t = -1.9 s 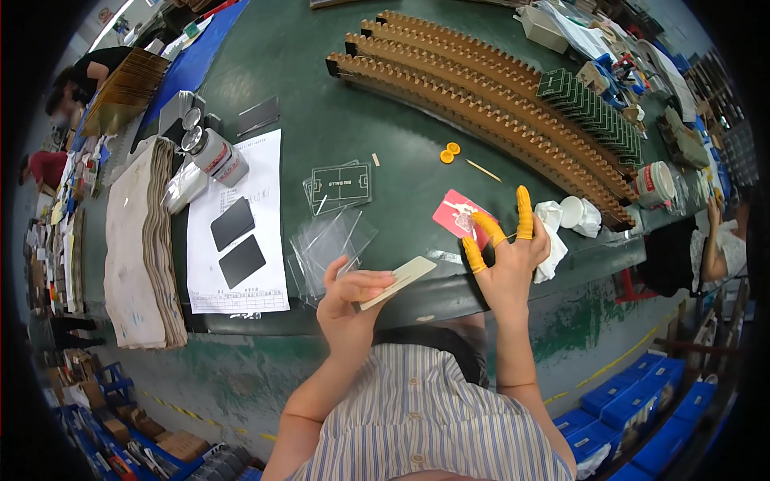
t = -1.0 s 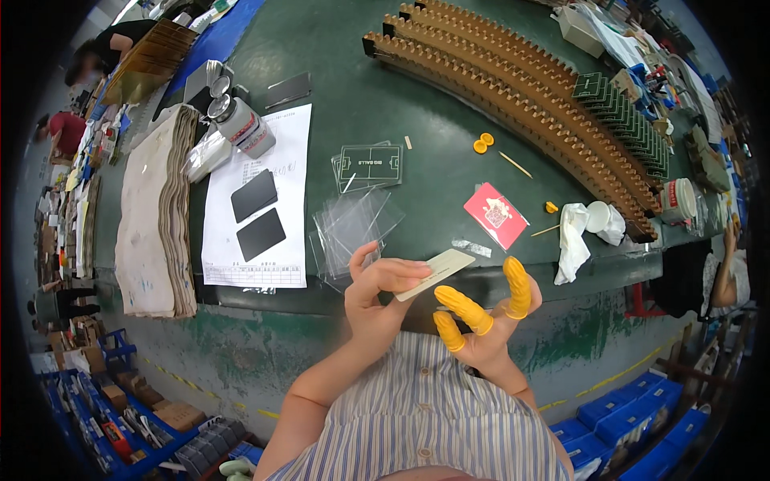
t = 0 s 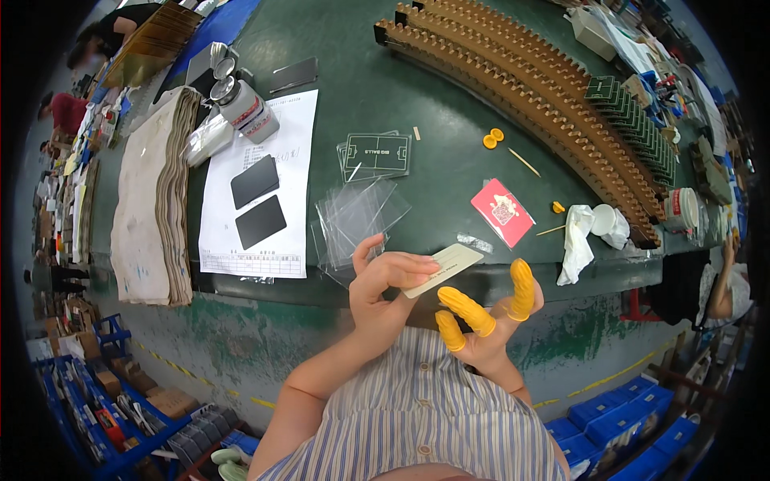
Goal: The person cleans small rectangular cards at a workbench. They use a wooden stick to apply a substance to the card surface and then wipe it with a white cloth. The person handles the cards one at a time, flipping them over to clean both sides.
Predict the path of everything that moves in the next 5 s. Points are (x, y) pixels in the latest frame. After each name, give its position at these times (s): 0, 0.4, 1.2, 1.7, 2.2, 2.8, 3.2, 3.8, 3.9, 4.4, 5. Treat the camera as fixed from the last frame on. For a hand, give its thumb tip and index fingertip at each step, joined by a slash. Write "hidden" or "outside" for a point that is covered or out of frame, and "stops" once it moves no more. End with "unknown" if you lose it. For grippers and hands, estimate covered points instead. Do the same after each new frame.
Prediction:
green soccer-field card with cream back: (443, 271) (442, 270) (441, 270) (440, 271) (443, 270) (442, 271) (437, 263) (419, 277) (412, 275) (364, 262) (447, 262)
left hand: (428, 280)/(422, 286) (425, 281)/(423, 286) (430, 283)/(421, 288) (431, 283)/(420, 287) (432, 283)/(423, 288) (430, 279)/(419, 283) (432, 266)/(409, 264) (417, 274)/(396, 267) (409, 275)/(387, 267) (359, 273)/(336, 272) (434, 275)/(416, 277)
right hand: (439, 312)/(445, 293) (432, 314)/(436, 293) (435, 313)/(438, 293) (439, 310)/(446, 288) (422, 318)/(440, 283) (466, 292)/(482, 267) (521, 268)/(554, 243) (568, 261)/(597, 243) (563, 258)/(592, 240) (509, 234)/(530, 211) (501, 278)/(517, 259)

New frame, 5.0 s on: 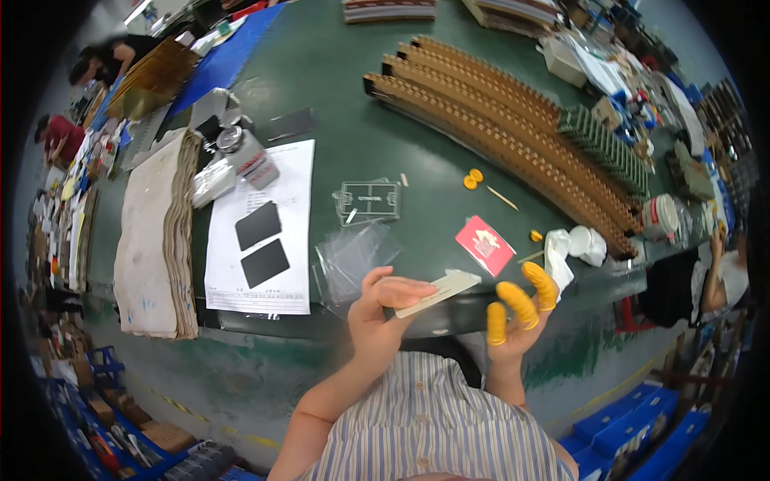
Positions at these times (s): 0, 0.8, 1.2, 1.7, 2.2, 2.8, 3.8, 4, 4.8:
green soccer-field card with cream back: (437, 293) (458, 300) (456, 301) (444, 304) (447, 306) (484, 338) (433, 335) (425, 333) (418, 339)
white wiping cloth: (557, 259) (557, 259) (557, 259) (557, 259) (559, 256) (550, 279) (455, 314) (467, 311) (458, 317)
left hand: (427, 306)/(411, 307) (442, 311)/(440, 313) (441, 312)/(438, 315) (439, 310)/(426, 310) (443, 310)/(424, 305) (480, 337)/(465, 329) (434, 334)/(423, 333) (429, 328)/(420, 324) (426, 331)/(416, 322)
right hand: (486, 303)/(499, 285) (441, 344)/(482, 294) (443, 336)/(470, 302) (524, 276)/(543, 260) (564, 264)/(572, 260) (583, 281)/(569, 259) (477, 319)/(472, 310) (508, 286)/(485, 300) (465, 328)/(450, 321)

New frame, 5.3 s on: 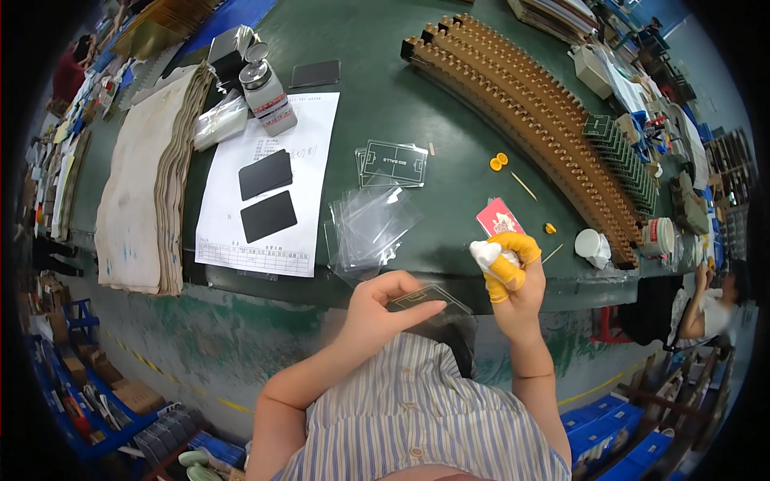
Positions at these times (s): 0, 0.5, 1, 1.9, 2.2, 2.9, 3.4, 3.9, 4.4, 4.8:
green soccer-field card with cream back: (431, 308) (417, 289) (414, 284) (411, 275) (426, 288) (433, 296) (432, 293) (428, 298) (434, 308) (418, 308)
white wiping cloth: (491, 256) (496, 288) (471, 304) (455, 335) (509, 278) (498, 277) (490, 288) (514, 295) (481, 296) (475, 298)
left hand: (436, 310)/(427, 303) (414, 299)/(407, 309) (410, 300)/(410, 308) (406, 293)/(409, 299) (423, 300)/(401, 301) (427, 301)/(404, 297) (420, 295)/(421, 291) (417, 293)/(412, 295) (432, 303)/(416, 300) (428, 302)/(423, 300)
right hand: (482, 271)/(478, 255) (478, 304)/(484, 283) (460, 318)/(458, 301) (451, 343)/(451, 336) (456, 310)/(512, 252) (447, 308)/(491, 253) (447, 308)/(475, 270) (463, 317)/(498, 273) (440, 319)/(462, 282) (434, 322)/(457, 280)

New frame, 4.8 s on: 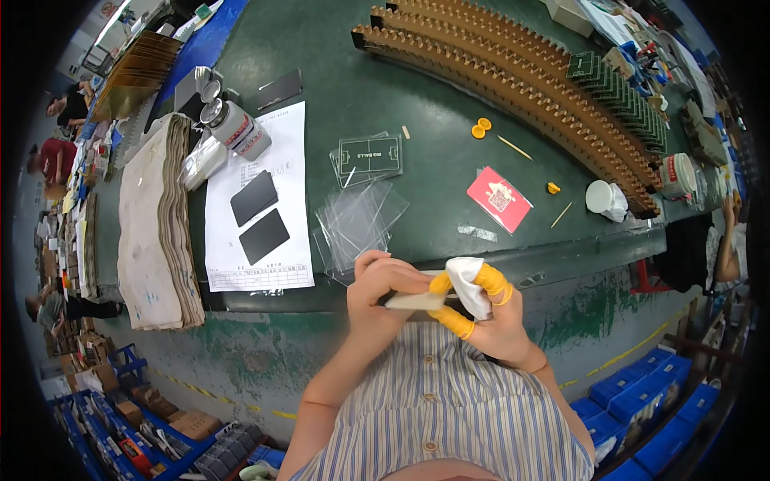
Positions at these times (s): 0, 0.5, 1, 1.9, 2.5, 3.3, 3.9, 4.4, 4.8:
green soccer-field card with cream back: (416, 301) (416, 293) (426, 294) (435, 286) (436, 268) (447, 281) (441, 273) (424, 268) (424, 270)
white wiping cloth: (468, 284) (485, 273) (500, 281) (508, 279) (484, 262) (498, 256) (521, 253) (497, 276) (507, 264)
left hand: (428, 292)/(421, 291) (427, 298)/(401, 293) (418, 298)/(401, 292) (421, 289)/(415, 292) (432, 280)/(409, 265) (419, 275)/(424, 254) (418, 274)/(413, 251) (401, 271)/(393, 249) (400, 277)/(391, 253)
right hand: (435, 313)/(449, 266) (443, 303)/(471, 253) (455, 310)/(484, 264) (462, 308)/(495, 257) (453, 293)/(476, 241) (472, 273)/(490, 227) (520, 257)/(519, 225) (490, 281)/(494, 271) (492, 275)/(496, 261)

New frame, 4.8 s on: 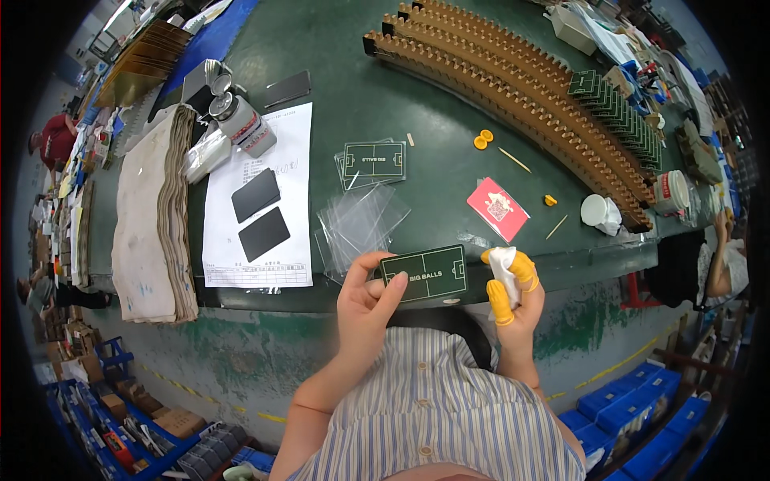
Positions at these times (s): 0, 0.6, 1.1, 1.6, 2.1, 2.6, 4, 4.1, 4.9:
green soccer-field card with cream back: (423, 274) (421, 277) (415, 267) (409, 267) (416, 270) (411, 267) (427, 272) (430, 272) (364, 212)
white wiping cloth: (504, 271) (478, 290) (510, 287) (494, 286) (453, 295) (499, 287) (554, 271) (549, 274) (568, 257)
left hand: (400, 280)/(392, 256) (400, 281)/(389, 257) (392, 272)/(380, 249) (387, 272)/(376, 250) (394, 275)/(383, 253) (388, 272)/(376, 249) (382, 268)/(394, 246) (395, 272)/(398, 246) (354, 233)/(332, 190)
right hand: (489, 282)/(493, 268) (473, 298)/(472, 292) (497, 291)/(501, 290) (483, 296)/(480, 292) (454, 305)/(445, 301) (493, 292)/(489, 290) (563, 260)/(562, 244) (560, 263)/(554, 248) (595, 234)/(597, 226)

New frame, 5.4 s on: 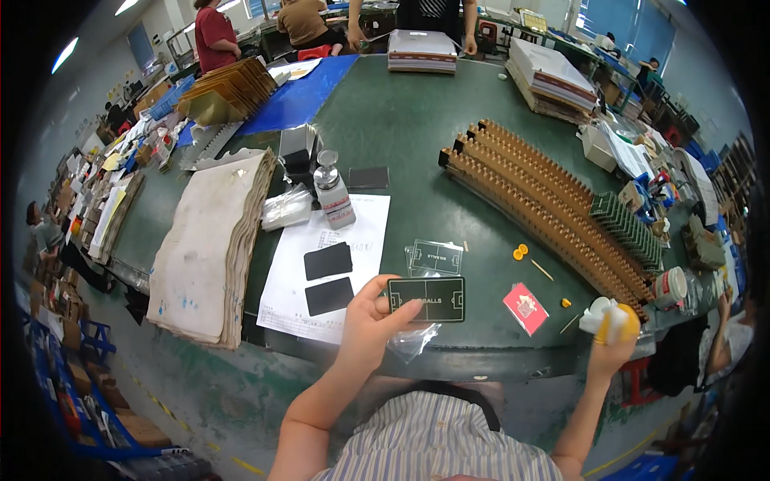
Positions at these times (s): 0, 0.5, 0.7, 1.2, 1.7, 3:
green soccer-field card with cream back: (426, 299) (464, 344) (459, 375) (458, 410) (480, 400) (494, 336)
white wiping cloth: (602, 319) (578, 317) stops
left hand: (416, 303)/(410, 280) (448, 351)/(442, 342) (445, 383)/(436, 378) (448, 414)/(439, 416) (477, 405)/(482, 404) (494, 348)/(499, 341)
right hand: (606, 320)/(620, 308) (584, 345)/(613, 324) (559, 372)/(600, 347) (518, 418)/(575, 388) (516, 413)/(554, 388) (523, 356)/(551, 325)

